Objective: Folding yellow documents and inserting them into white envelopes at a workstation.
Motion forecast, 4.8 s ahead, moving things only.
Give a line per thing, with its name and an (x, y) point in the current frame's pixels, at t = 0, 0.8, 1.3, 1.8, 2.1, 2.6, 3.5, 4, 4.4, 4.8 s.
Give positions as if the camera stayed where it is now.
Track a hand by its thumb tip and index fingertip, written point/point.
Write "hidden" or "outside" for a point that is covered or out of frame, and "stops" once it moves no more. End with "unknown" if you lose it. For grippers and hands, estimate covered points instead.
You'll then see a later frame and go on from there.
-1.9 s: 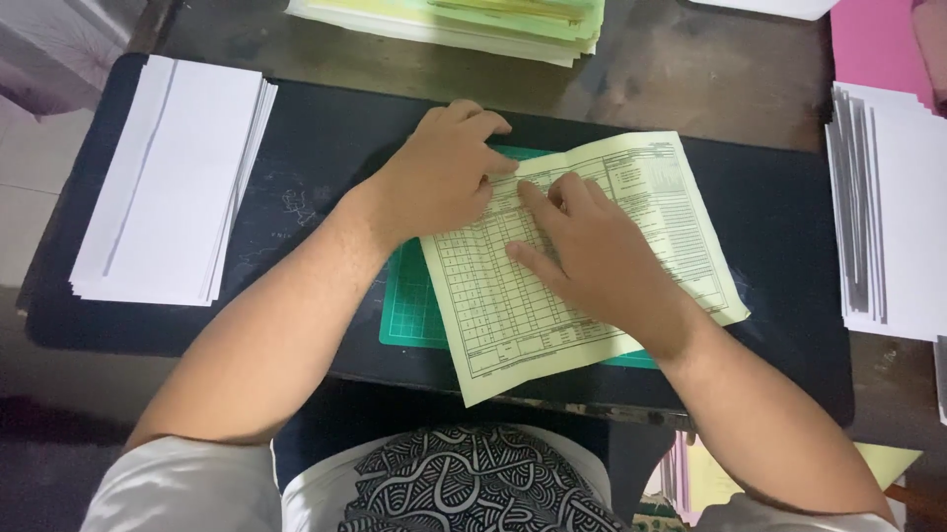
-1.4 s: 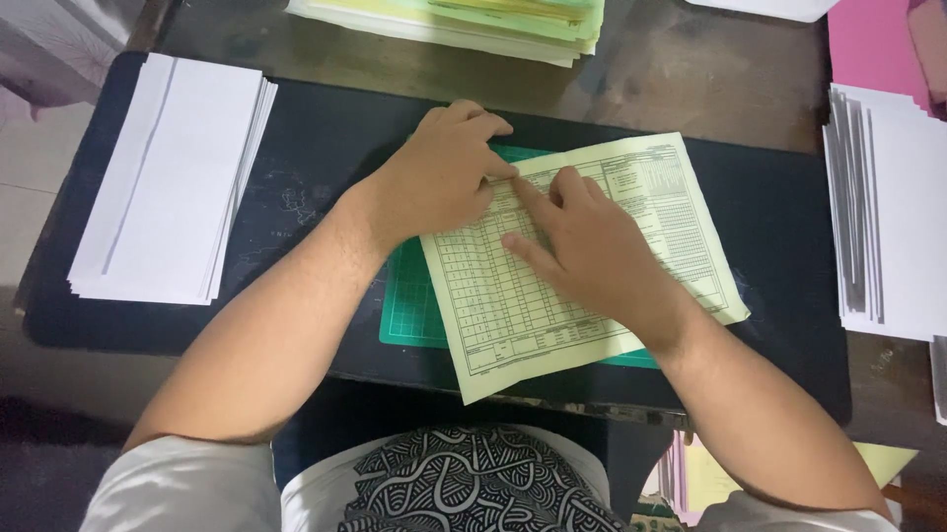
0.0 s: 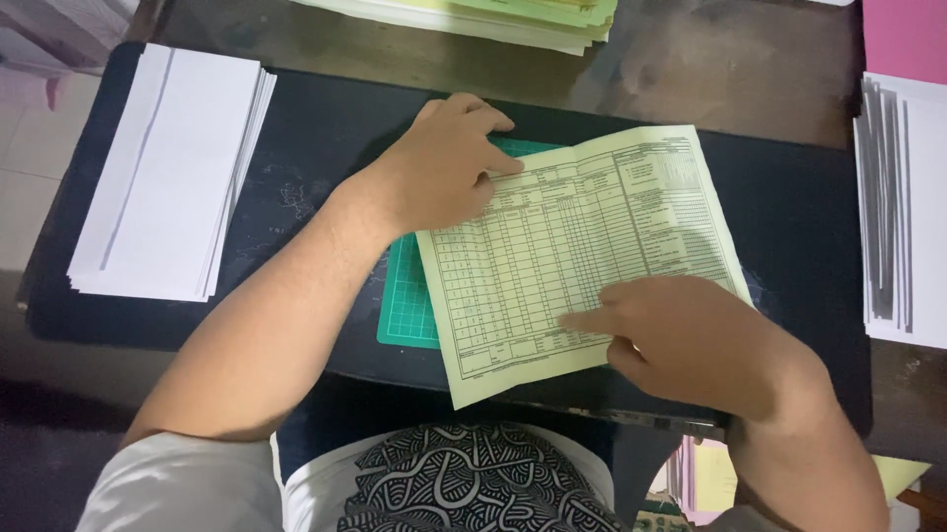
yellow printed form sheet: (577, 260) (577, 260) (565, 261) (629, 123) (640, 128) (620, 217) (576, 255) stops
left hand: (485, 169)/(522, 170) (506, 183)/(509, 106) (447, 206)/(476, 140) (478, 55)/(459, 16) outside (541, 171)/(550, 71) (498, 150)/(503, 145) (504, 207)/(481, 153) (507, 220)/(485, 181) (500, 305)/(478, 265)
right hand: (615, 334)/(561, 327) (622, 286)/(594, 292) (609, 195)/(614, 119) (841, 129)/(877, 114) (728, 203)/(741, 198) (640, 260)/(650, 206) (577, 241)/(585, 151) stops

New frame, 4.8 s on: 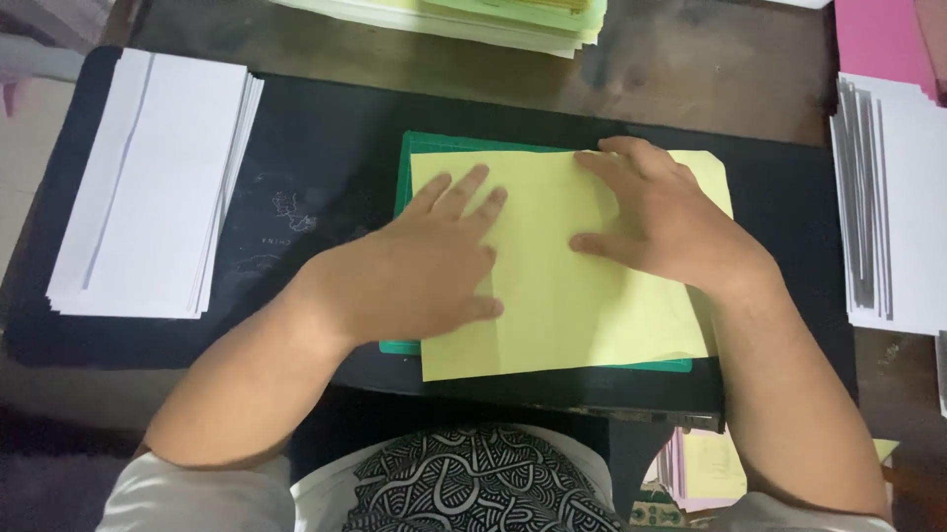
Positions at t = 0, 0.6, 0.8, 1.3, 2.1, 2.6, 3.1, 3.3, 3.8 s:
left hand: (500, 311)/(475, 270) (501, 392)/(448, 387) (512, 384)/(496, 378) (563, 271)/(593, 181) (564, 276)/(591, 188) (562, 277)/(587, 192) (561, 276)/(586, 190) (559, 276)/(584, 190) (463, 242)/(489, 208)
right hand: (575, 244)/(580, 161) (577, 245)/(579, 163) (577, 242)/(582, 157) (617, 311)/(595, 173) (587, 232)/(595, 173) (587, 338)/(599, 264) (597, 414)/(611, 335) (605, 418)/(613, 355) (622, 392)/(628, 325)

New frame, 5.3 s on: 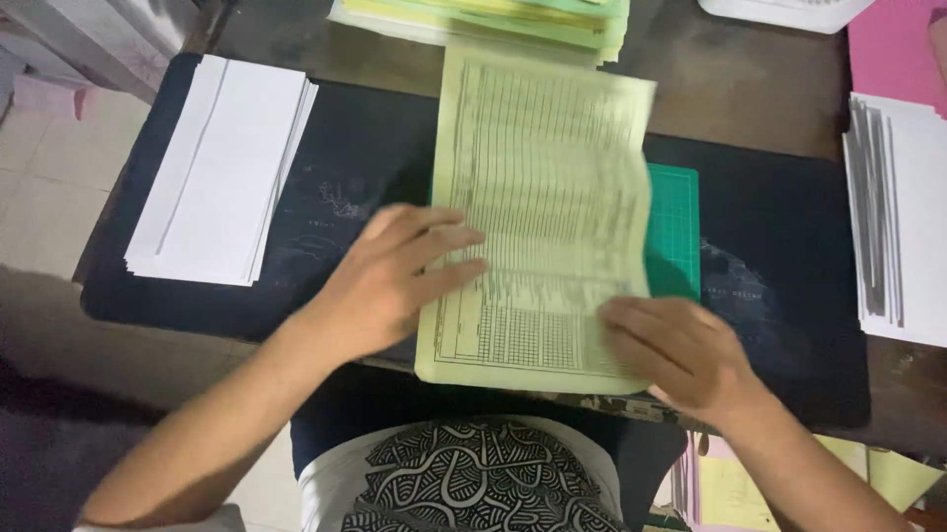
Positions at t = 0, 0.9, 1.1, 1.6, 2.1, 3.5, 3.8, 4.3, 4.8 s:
yellow printed form sheet: (542, 229) (535, 220) (536, 213) (538, 211) (537, 204) (525, 206) (497, 212) (493, 222) (528, 227)
left hand: (463, 280)/(484, 269) (471, 301)/(457, 295) (481, 299)/(439, 220) (545, 287)/(561, 245) (542, 289)/(546, 255) (483, 295)/(490, 283) (437, 297)/(460, 286) (448, 328)/(471, 304) (448, 334)/(474, 312)
right hand: (611, 348)/(611, 330) (631, 293)/(632, 239) (631, 279)/(637, 223) (616, 250)/(619, 192) (566, 291)/(560, 277) (629, 298)/(616, 294) (664, 305)/(648, 302) (618, 319)/(585, 299) (604, 328)/(572, 310)

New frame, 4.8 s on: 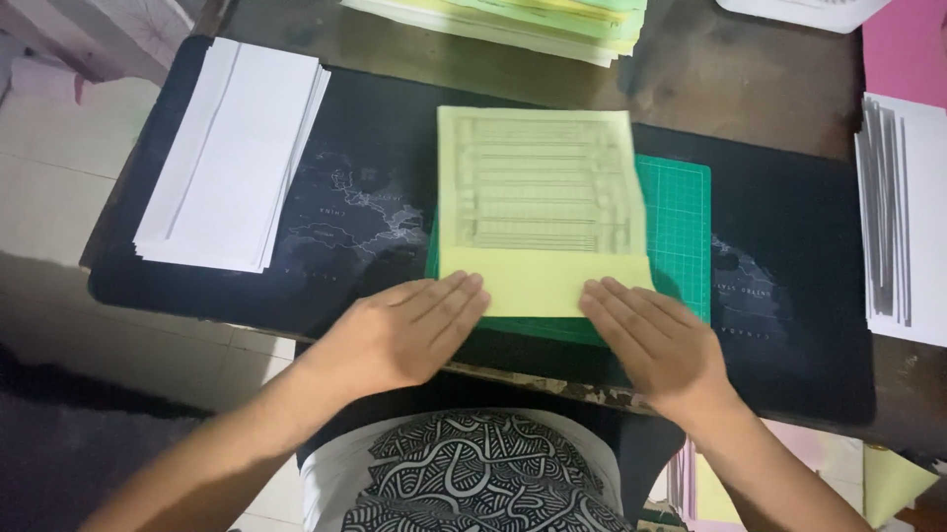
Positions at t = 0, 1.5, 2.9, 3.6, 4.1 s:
yellow printed form sheet: (540, 219) (624, 252) (651, 232) (577, 267) (571, 259)
left hand: (457, 325)/(484, 303) (524, 272)/(513, 143) (533, 236)/(440, 78) (528, 231)/(504, 126) (515, 222)/(508, 170)
right hand: (614, 321)/(582, 303) (700, 257)/(707, 214) (749, 221)/(810, 142) (682, 251)/(811, 145) (664, 245)/(682, 207)

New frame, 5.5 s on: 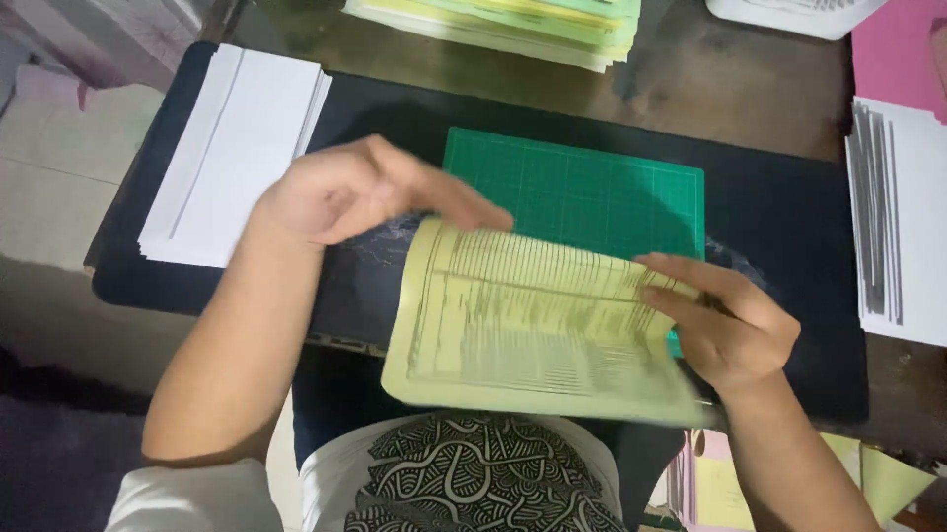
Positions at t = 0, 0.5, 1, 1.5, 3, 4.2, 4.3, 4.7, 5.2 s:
yellow printed form sheet: (540, 310) (548, 310) (539, 323) (542, 326) (574, 304) (607, 233) (610, 241) (622, 159) (544, 258)
left hand: (413, 192)/(475, 228) (528, 281)/(554, 225) (555, 287)/(556, 246) (542, 269)/(542, 262) (536, 260)/(552, 221) (449, 223)/(451, 172) (443, 210)/(444, 161) (463, 193)/(464, 165) (403, 249)/(445, 224)
right hand: (682, 282)/(648, 293) (701, 292)/(672, 284) (621, 293)/(614, 266) (630, 273)/(613, 265) (637, 253)/(623, 257) (767, 211)/(784, 216) (775, 206)/(794, 220) (792, 198)/(811, 168) (735, 252)/(711, 266)

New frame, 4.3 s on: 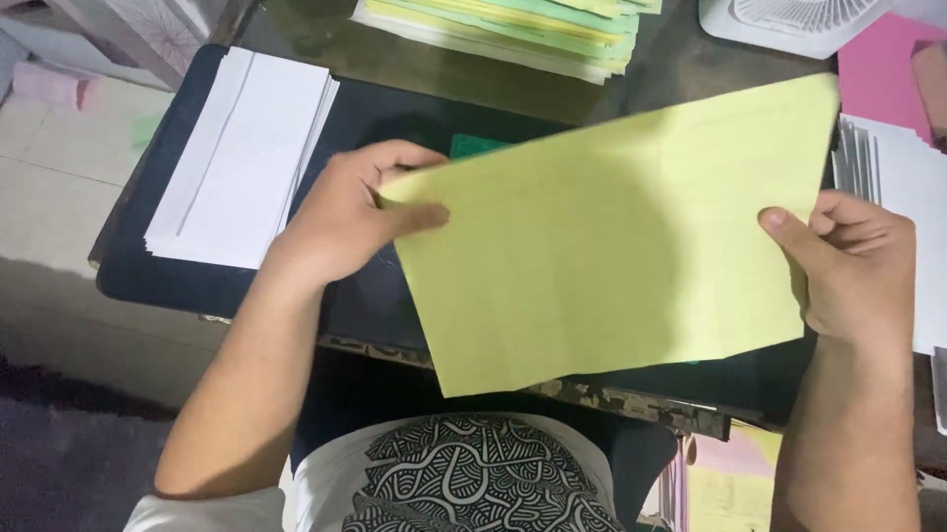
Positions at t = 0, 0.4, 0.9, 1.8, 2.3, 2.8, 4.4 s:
yellow printed form sheet: (610, 244) (622, 164) (545, 260) (550, 274) (548, 275) (548, 275) (567, 284)
left hand: (448, 211)/(449, 164) (467, 195)/(468, 168) (406, 250)/(449, 225) (533, 324)/(544, 257) (483, 280)/(485, 205) (504, 267)/(504, 200) (509, 385)/(499, 263)
right hand: (768, 212)/(786, 225) (784, 205)/(801, 177) (730, 256)/(706, 270) (593, 314)/(600, 240) (622, 303)/(617, 241) (631, 297)/(618, 247) (582, 383)/(599, 290)

